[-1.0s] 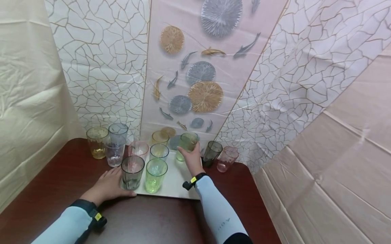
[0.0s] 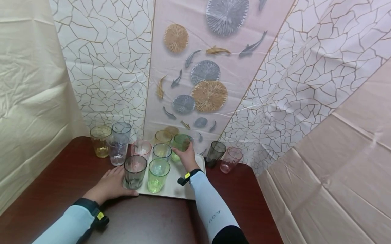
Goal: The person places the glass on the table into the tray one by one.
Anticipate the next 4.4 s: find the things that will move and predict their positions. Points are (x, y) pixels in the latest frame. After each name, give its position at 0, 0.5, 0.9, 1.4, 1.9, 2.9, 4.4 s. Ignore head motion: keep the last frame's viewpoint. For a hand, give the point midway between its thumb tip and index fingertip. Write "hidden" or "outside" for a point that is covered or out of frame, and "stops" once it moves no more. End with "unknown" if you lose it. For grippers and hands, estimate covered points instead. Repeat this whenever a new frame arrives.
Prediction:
pink glass: (230, 159) (230, 159) (230, 159) (231, 159) (231, 161) (201, 162) (180, 162)
right hand: (185, 143) (198, 154) (229, 167) (238, 155) (236, 154) (204, 158) (189, 159)

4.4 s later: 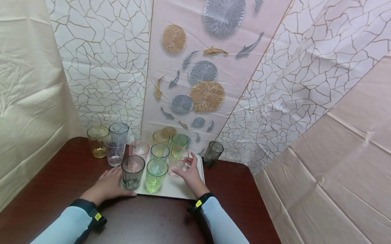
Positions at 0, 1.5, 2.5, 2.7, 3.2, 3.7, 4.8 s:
dark gray glass: (213, 153) (215, 151) (183, 177) (179, 177) stops
right hand: (187, 159) (221, 147) (186, 171) (182, 171) (180, 171) (181, 173) (198, 188)

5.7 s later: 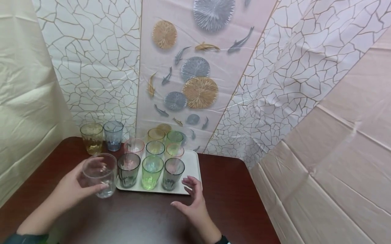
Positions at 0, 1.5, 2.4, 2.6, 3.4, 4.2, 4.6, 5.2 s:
clear glass: (101, 176) (197, 181) (193, 146) stops
left hand: (112, 172) (126, 191) (114, 196) (114, 197) (105, 177) (94, 134) (96, 134) (93, 141)
right hand: (184, 188) (203, 179) (197, 143) (196, 145) (203, 154) (205, 182) (203, 191) (204, 188)

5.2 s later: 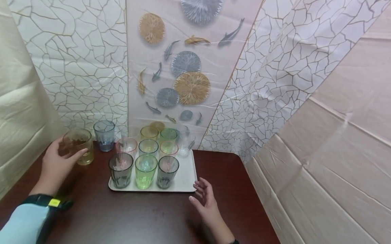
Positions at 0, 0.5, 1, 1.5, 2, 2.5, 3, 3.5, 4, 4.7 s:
yellow glass: (80, 147) (98, 175) (147, 193) (153, 196) (184, 182) (194, 152) (187, 153) stops
left hand: (83, 142) (100, 170) (149, 188) (155, 193) (138, 195) (127, 199) (125, 197) (124, 194) (122, 192) (94, 148)
right hand: (198, 186) (189, 186) (164, 189) (162, 193) (190, 179) (200, 148) (193, 148) (191, 151) (192, 152) (201, 168)

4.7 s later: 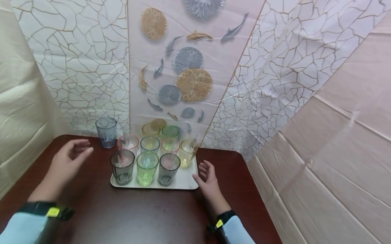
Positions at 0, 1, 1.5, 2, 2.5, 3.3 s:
blue glass: (106, 132) (107, 133) (97, 142) (103, 160) (133, 183) (163, 188)
left hand: (96, 145) (107, 126) (98, 136) (104, 156) (135, 176) (141, 176)
right hand: (202, 166) (198, 179) (194, 179) (180, 176) (165, 180) (170, 184)

